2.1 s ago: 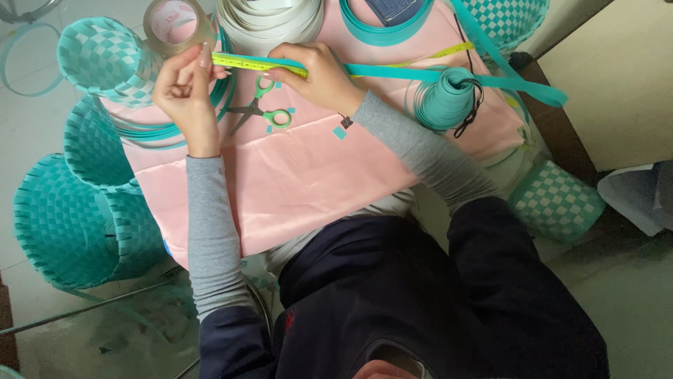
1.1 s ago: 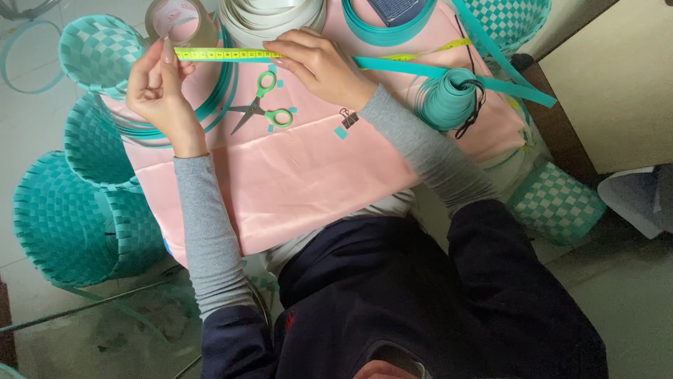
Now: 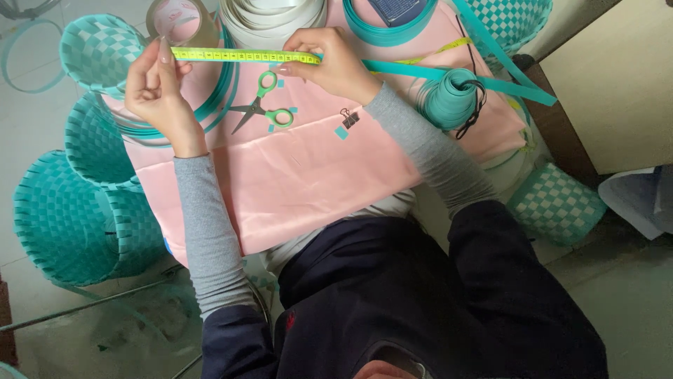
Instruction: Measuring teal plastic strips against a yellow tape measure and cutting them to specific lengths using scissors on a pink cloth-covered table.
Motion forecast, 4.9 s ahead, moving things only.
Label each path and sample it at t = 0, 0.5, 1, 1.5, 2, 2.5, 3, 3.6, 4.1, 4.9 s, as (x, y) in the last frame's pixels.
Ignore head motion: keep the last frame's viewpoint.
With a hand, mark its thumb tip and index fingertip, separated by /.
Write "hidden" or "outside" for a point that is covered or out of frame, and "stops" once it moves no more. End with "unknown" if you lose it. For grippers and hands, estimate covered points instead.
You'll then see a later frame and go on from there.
long teal plastic strip: (263, 60) (263, 60) (257, 62) (257, 62) (257, 62) (258, 62) (380, 61) (383, 62) (383, 62) (263, 65)
left hand: (163, 52)/(159, 43) (163, 51)/(159, 46) (162, 54)/(159, 45) (163, 54)/(162, 46) (164, 53)/(163, 46) (162, 51)/(165, 42) (173, 51)/(165, 46) (172, 52)/(162, 45) (172, 52)/(163, 44) (177, 52)/(175, 48)
right hand: (275, 72)/(285, 62) (281, 51)/(284, 59) stops

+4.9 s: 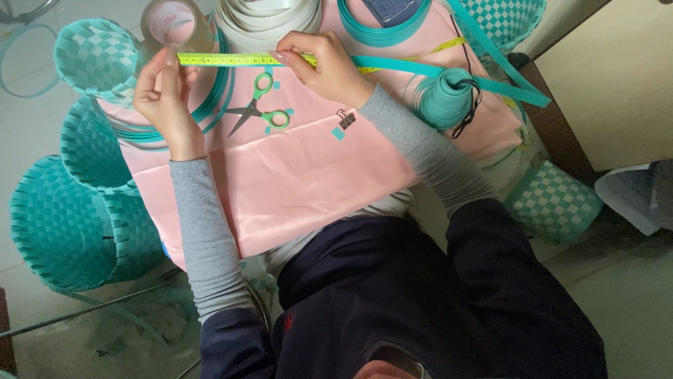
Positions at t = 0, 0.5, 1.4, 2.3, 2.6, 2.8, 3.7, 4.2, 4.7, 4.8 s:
yellow tape measure: (238, 60) (297, 74) (251, 67) (249, 66) (251, 68) (251, 69) (249, 74) (234, 136) (272, 100) (270, 101)
long teal plastic strip: (258, 66) (366, 66) (283, 59) (274, 58) (274, 60) (274, 60) (314, 59) (337, 86) (348, 81) (348, 83)
left hand: (171, 54)/(169, 51) (258, 75)/(260, 70) (191, 71)/(200, 84) (187, 71)/(199, 85) (187, 72)/(201, 86) (188, 70)/(199, 87) (188, 70)/(199, 89) (183, 123)/(177, 98) (246, 106)/(243, 117) (245, 106)/(242, 117)
right hand: (278, 53)/(280, 59) (274, 71)/(275, 75) (276, 76)/(276, 52) (282, 65)/(281, 59) (283, 65)/(286, 66) (283, 67)/(285, 66) (282, 74)/(283, 75) (243, 134)/(234, 135) (252, 115)/(259, 119) (252, 118)/(255, 119)

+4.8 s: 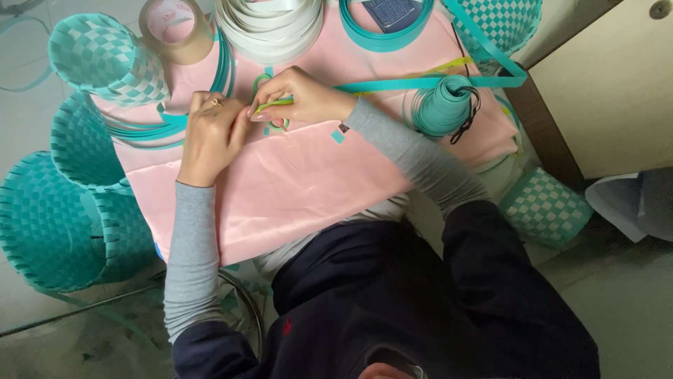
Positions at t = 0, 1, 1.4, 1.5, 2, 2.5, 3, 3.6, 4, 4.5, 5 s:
yellow tape measure: (273, 103) (248, 99) (248, 100) (250, 100) (253, 104) (290, 99) (262, 106) (254, 101) (254, 101) (257, 100) (272, 99)
long teal plastic strip: (352, 87) (397, 60) (397, 60) (397, 58) (256, 99) (357, 83) (375, 81) (254, 96) (254, 96) (236, 103) (180, 138)
left hand: (247, 108)/(244, 118) (205, 103)/(205, 129) (206, 103)/(205, 130) (208, 104)/(205, 130) (183, 97)/(193, 92) (263, 106)/(261, 115) (240, 106)/(240, 114) (205, 104)/(216, 119) (206, 103)/(217, 122) (201, 102)/(214, 103) (249, 104)/(241, 109)
right hand: (255, 119)/(258, 121) (282, 91)/(284, 92) (284, 90)/(287, 94) (283, 90)/(287, 95) (277, 96)/(283, 102) (272, 108)/(269, 118) (270, 111)/(266, 111) (288, 88)/(290, 96) (285, 87)/(293, 96) stops

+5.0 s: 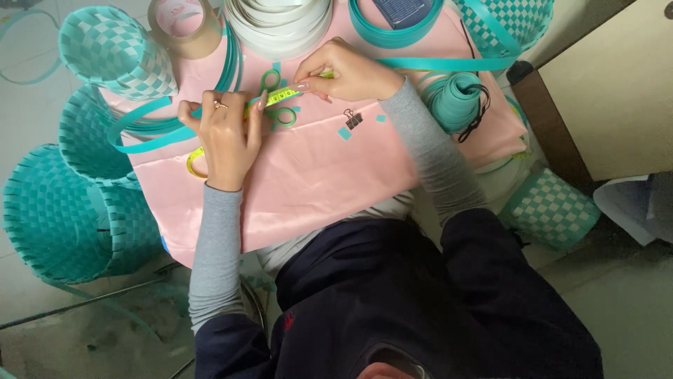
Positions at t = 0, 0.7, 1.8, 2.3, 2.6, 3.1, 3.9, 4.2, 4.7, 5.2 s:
yellow tape measure: (281, 95) (279, 101) (276, 99) (275, 101) (276, 102) (287, 108) (295, 115) (294, 115) (294, 115) (295, 108)
long teal plastic strip: (189, 133) (279, 108) (291, 92) (287, 94) (288, 93) (292, 102) (297, 107) (296, 108) (296, 108) (271, 119)
green-handled scissors: (271, 112) (271, 112) (279, 112) (285, 129) (292, 134) (319, 167) (280, 151) stops
left hand: (258, 100)/(250, 105) (255, 101)/(258, 122) (246, 99)/(246, 116) (246, 100)/(246, 117) (246, 101)/(246, 118) (255, 105)/(254, 127) (260, 107)/(258, 129) (261, 108)/(259, 128) (262, 109)/(259, 128) (254, 104)/(255, 121)
right hand: (299, 84)/(305, 96) (298, 93)/(304, 101) (286, 118)/(274, 103) (305, 133)/(293, 118) (316, 138)/(306, 129) (326, 184)/(316, 170) (280, 170)/(274, 163) stops

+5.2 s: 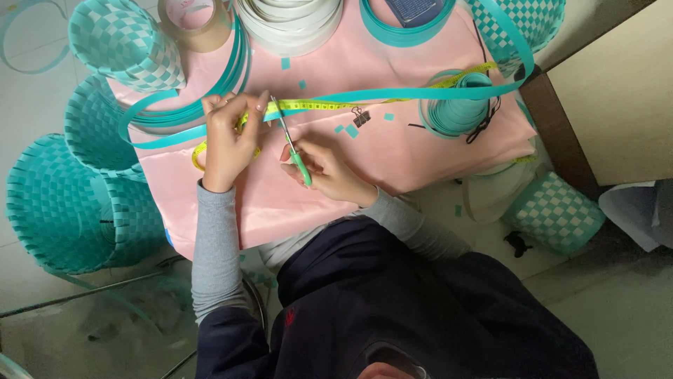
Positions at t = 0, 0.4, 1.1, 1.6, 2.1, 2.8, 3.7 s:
long teal plastic strip: (279, 114) (267, 118) (279, 119) (286, 112) (278, 116) (274, 119) (189, 158)
left hand: (263, 98)/(263, 116) (243, 98)/(264, 100) (235, 86)/(228, 78) (256, 115)/(267, 120) (259, 112)/(266, 122) (263, 114)/(272, 121) (271, 118)/(279, 121)
right hand: (285, 169)/(282, 159) (286, 172)/(281, 160) (284, 178)/(281, 167) (284, 176)/(281, 163) (287, 174)/(283, 163) (290, 174)/(289, 164) (296, 165)/(297, 163)

